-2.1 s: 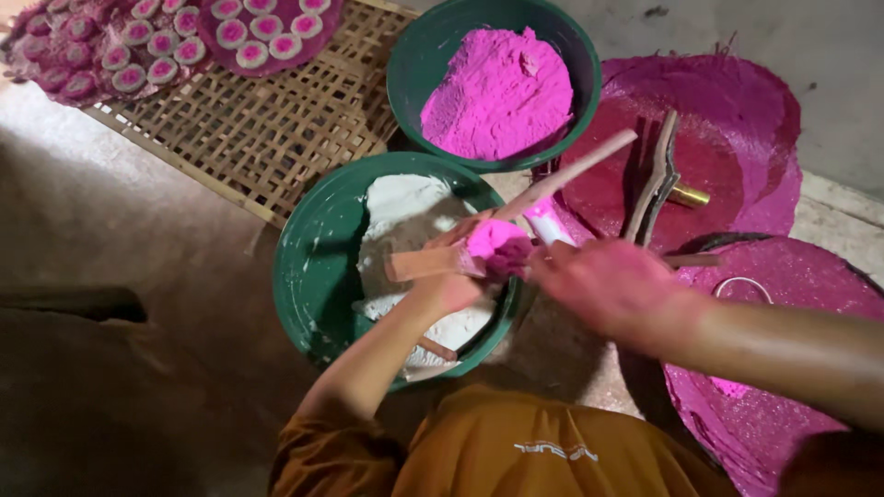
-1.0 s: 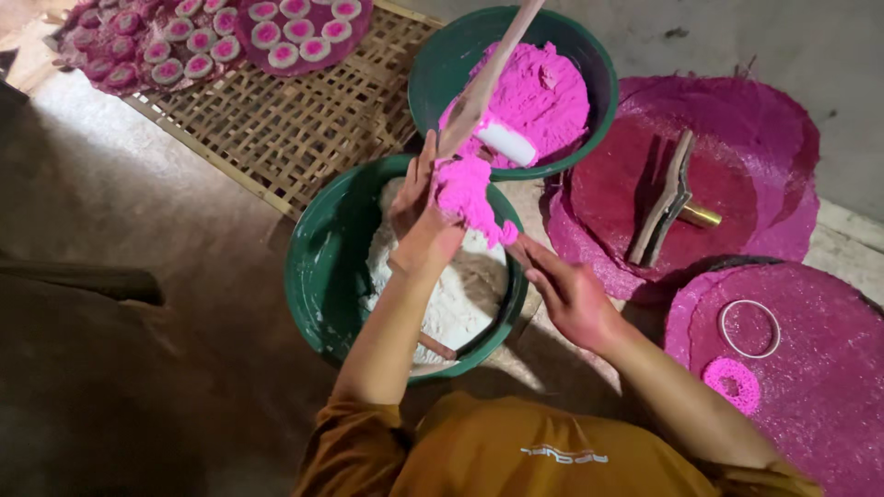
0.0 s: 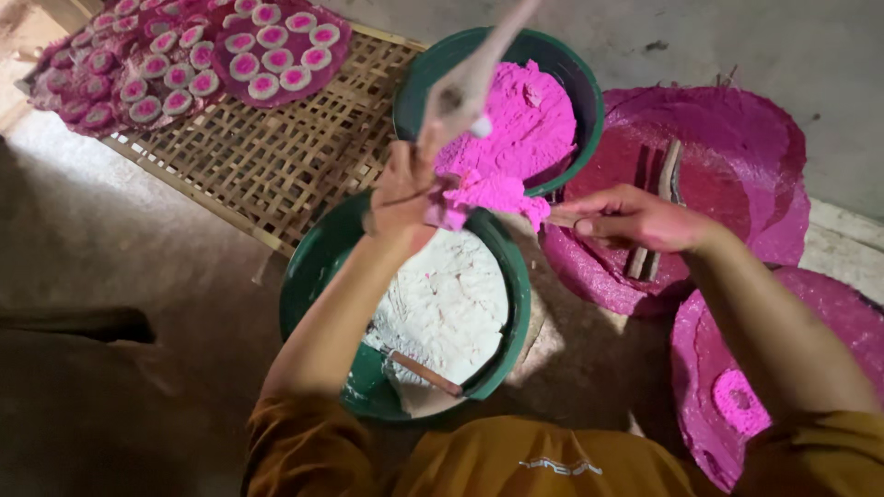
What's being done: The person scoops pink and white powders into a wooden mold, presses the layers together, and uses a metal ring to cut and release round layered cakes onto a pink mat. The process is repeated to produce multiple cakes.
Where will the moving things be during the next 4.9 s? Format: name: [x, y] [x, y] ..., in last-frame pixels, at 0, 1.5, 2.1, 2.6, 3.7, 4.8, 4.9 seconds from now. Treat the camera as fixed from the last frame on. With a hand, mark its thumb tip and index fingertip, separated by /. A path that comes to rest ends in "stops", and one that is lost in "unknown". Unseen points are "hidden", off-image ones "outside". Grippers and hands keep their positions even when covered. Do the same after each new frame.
wooden dough press with brass nozzle: [449, 152] [764, 472] [801, 408] [830, 430] outside [809, 370] [816, 364]
long wooden-handled scoop with pink-coated tip: [564, 218] [425, 144] stops
left hand: [429, 159]/[413, 116] [708, 496]/[699, 464] [502, 280]/[499, 270] [506, 151]/[508, 153] [751, 372]/[725, 321] [713, 272]/[730, 283] [721, 268]/[736, 276]
right hand: [585, 228]/[552, 208] outside/[744, 496] [762, 492]/[755, 452] outside/[768, 466] outside [868, 403]/[856, 455] [870, 397]/[858, 443]

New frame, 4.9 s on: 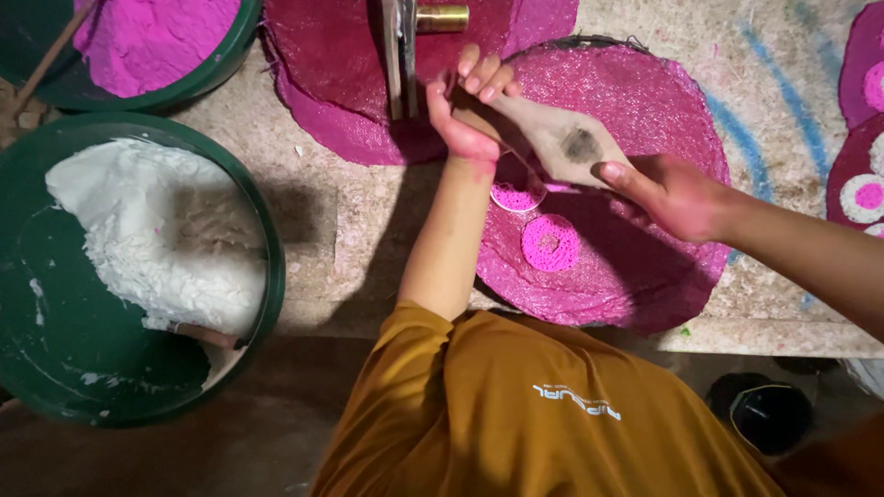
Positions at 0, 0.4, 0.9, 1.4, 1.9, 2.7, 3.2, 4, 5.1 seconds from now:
wooden dough press with brass nozzle: [559, 149] [533, 153] [733, 163] [822, 207] [822, 208] [612, 197] [557, 165] [554, 163] [845, 228]
thin white ring: [517, 186] [517, 186] [524, 186] [565, 107] [551, 134] [542, 166] [534, 191] [534, 191] [540, 178]
round pink mesh mat on a dark tray: [601, 188] [601, 188] [601, 188] [601, 188] [652, 180] [634, 190] stops
left hand: [443, 76]/[461, 80] [414, 69]/[437, 78] [531, 207]/[536, 126] [551, 123]/[542, 47] [543, 191]/[542, 161] [487, 89]/[555, 90] [424, 97]/[464, 119] [439, 87]/[472, 113] [560, 199]/[564, 197]
right hand: [604, 166]/[618, 207] [578, 176]/[587, 214] [808, 208]/[730, 217] outside/[783, 268] [882, 281]/[761, 263] [667, 200]/[637, 249] [598, 180]/[615, 220] [598, 174]/[599, 188] [872, 285]/[779, 285]

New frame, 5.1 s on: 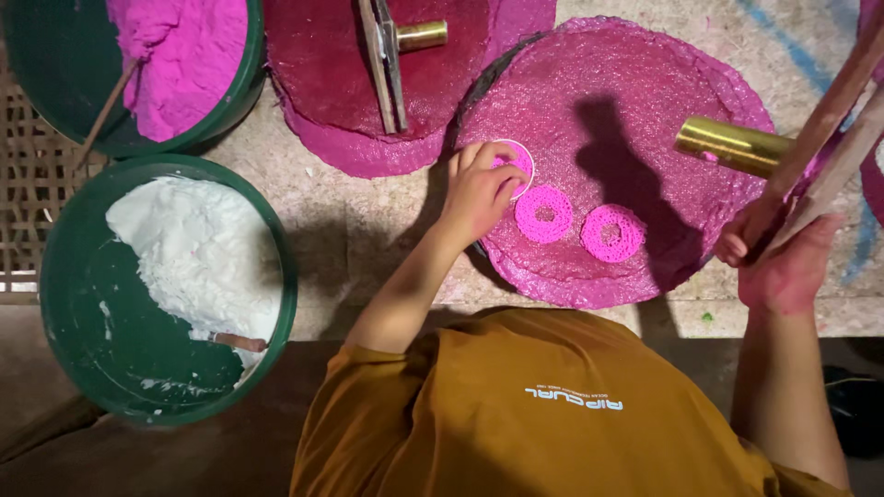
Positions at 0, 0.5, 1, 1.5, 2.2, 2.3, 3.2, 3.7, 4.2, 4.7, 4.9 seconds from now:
wooden dough press with brass nozzle: [815, 173] [806, 166] [808, 174] [697, 206] outside outside [66, 322] [11, 322] [283, 268] [226, 220] [216, 207]
long wooden-handled scoop with pink-coated tip: [106, 110] [106, 110] [106, 110] [106, 110] [106, 110] [106, 110] [132, 118] [314, 106] [423, 208] [400, 243] [421, 200]
thin white ring: [504, 170] [505, 171] [506, 177] [514, 116] stops
left hand: [518, 187]/[522, 184] [503, 205]/[527, 187] [511, 216]/[497, 127] [626, 231]/[662, 114] outside outside [112, 328]/[114, 315] [40, 314]/outside [286, 281]/[261, 235] [253, 231]/[192, 199] [267, 230]/[200, 188]
right hand: [851, 228]/[761, 242] [841, 223]/[753, 241] [840, 237]/[750, 249] [709, 279]/[695, 281] outside outside [20, 83]/[33, 94] [192, 170]/[182, 161] [278, 323]/[261, 301] [347, 294]/[324, 258] [381, 264]/[361, 229]

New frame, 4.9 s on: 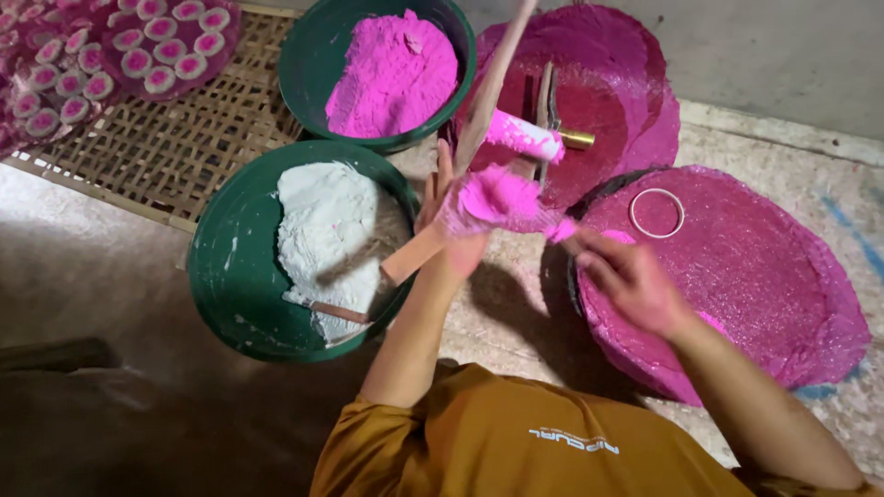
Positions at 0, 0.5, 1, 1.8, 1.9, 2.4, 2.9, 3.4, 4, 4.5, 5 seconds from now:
wooden dough press with brass nozzle: [472, 179] [501, 201] [476, 227] [468, 185] [455, 172] [415, 148] [467, 206] [629, 339] [741, 343] [842, 364] [824, 322]
long wooden-handled scoop with pink-coated tip: [583, 246] [611, 237] [653, 244] [544, 257] [539, 274] [541, 259] [414, 109] stops
thin white ring: [656, 213] [656, 213] [656, 213] [656, 213] [656, 213] [656, 213] [656, 213] [656, 213] [656, 213] [656, 213] [650, 246]
round pink mesh mat on a dark tray: [718, 283] [718, 283] [718, 283] [718, 283] [718, 283] [718, 283] [718, 283] [718, 283] [718, 283] [716, 303] [722, 285]
left hand: [494, 211]/[473, 162] [492, 210]/[487, 182] [496, 251]/[497, 226] [477, 205]/[449, 162] [476, 195]/[449, 142] [434, 183]/[425, 159] [460, 265]/[478, 244] [599, 355]/[610, 310] [664, 279]/[715, 231] [580, 244]/[580, 220] [623, 275]/[630, 264]
right hand: [577, 266]/[569, 236] [591, 248]/[578, 226] [613, 266]/[591, 247] [535, 263]/[515, 220] [534, 274]/[520, 242] [543, 268]/[525, 245] [542, 76]/[490, 58] [694, 381]/[692, 308] [745, 434]/[710, 367] [798, 433]/[795, 380] [786, 400]/[766, 356]

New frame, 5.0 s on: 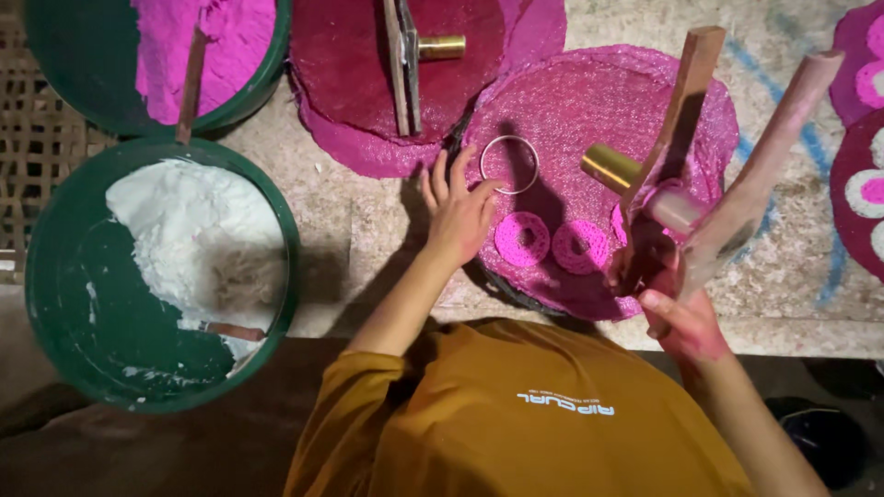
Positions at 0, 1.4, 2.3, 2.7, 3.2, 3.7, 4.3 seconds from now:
wooden dough press with brass nozzle: [677, 210] [508, 149] [596, 147] [737, 163] [764, 187] [726, 180] [726, 196]
thin white ring: [508, 164] [467, 167] [467, 167] [495, 173] [521, 103] [497, 167] [498, 198]
round pink mesh mat on a dark tray: [597, 179] [582, 176] [582, 176] [582, 176] [588, 179] [585, 157] [580, 174]
left hand: [494, 203]/[498, 187] [389, 107]/[414, 98] [459, 111]/[485, 82] [496, 215]/[509, 122] [478, 107]/[479, 73] [490, 200]/[488, 170] [472, 206]/[478, 204]
right hand: [648, 304]/[632, 257] [546, 163]/[568, 215] [643, 169]/[629, 203] [809, 196]/[699, 212] [820, 232]/[719, 239] [782, 235]/[683, 228] [784, 250]/[694, 246]

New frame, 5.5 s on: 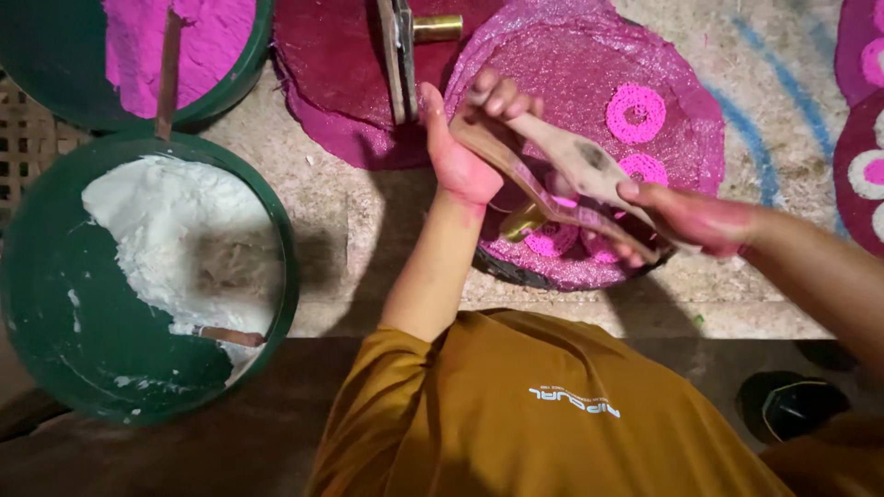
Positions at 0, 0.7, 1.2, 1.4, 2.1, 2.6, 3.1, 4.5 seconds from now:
wooden dough press with brass nozzle: [569, 179] [535, 150] [509, 156] [549, 153] [739, 156] [512, 366] outside [105, 283]
long wooden-handled scoop with pink-coated tip: [168, 72] [168, 72] [168, 72] [168, 72] [168, 72] [168, 72] [168, 72] outside
thin white ring: [507, 186] [507, 186] [507, 186] [507, 186] [503, 115] [480, 130] [480, 130] hidden
left hand: [420, 83]/[485, 86] [405, 90]/[439, 109] [380, 92]/[419, 115] [423, 96]/[463, 108] [517, 166]/[502, 62] [499, 405]/[556, 319] [292, 478]/[305, 422] [153, 307]/[151, 293]
right hand: [626, 186]/[613, 238] [569, 166]/[590, 189] [545, 175]/[566, 195] [601, 167]/[616, 191] [795, 195]/[706, 209] [589, 388]/[600, 313] outside/[358, 486] outside

